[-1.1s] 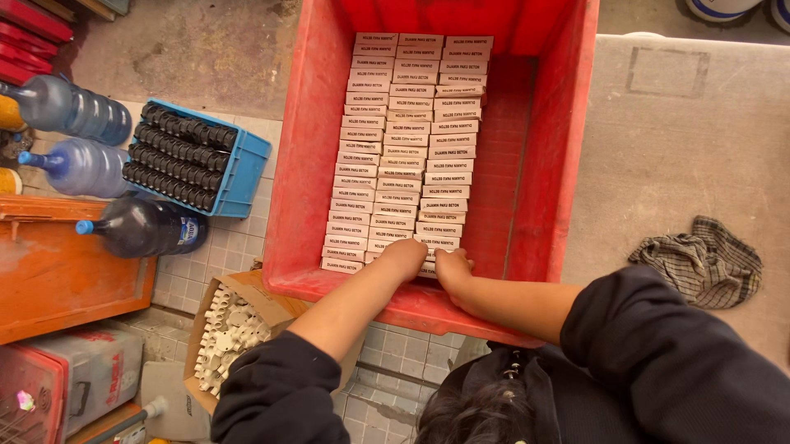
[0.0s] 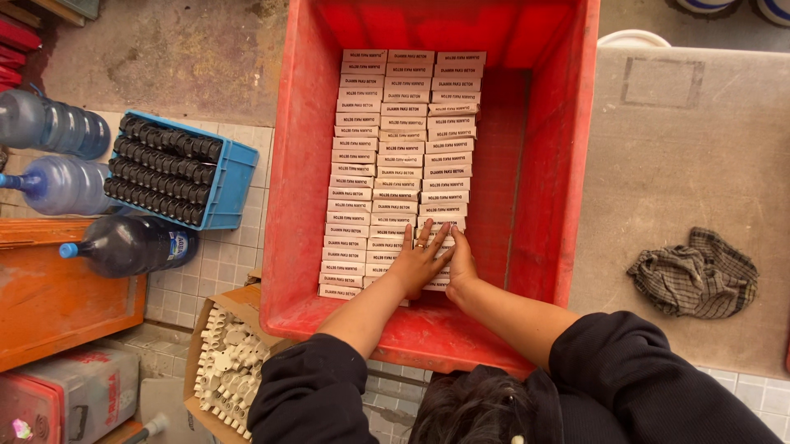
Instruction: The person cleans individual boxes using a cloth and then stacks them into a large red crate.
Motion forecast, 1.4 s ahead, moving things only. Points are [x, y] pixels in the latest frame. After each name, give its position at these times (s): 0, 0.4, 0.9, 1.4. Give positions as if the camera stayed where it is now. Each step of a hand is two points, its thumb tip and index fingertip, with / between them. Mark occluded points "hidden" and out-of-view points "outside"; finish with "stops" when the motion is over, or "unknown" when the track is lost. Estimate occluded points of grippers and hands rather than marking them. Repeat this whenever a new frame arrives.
left hand: [411, 286]/[455, 246] [428, 284]/[459, 244] [437, 308]/[454, 253] [625, 265]/[590, 184]
right hand: [452, 222]/[456, 237] [451, 217]/[455, 230] [455, 222]/[445, 223] [777, 298]/[703, 270]

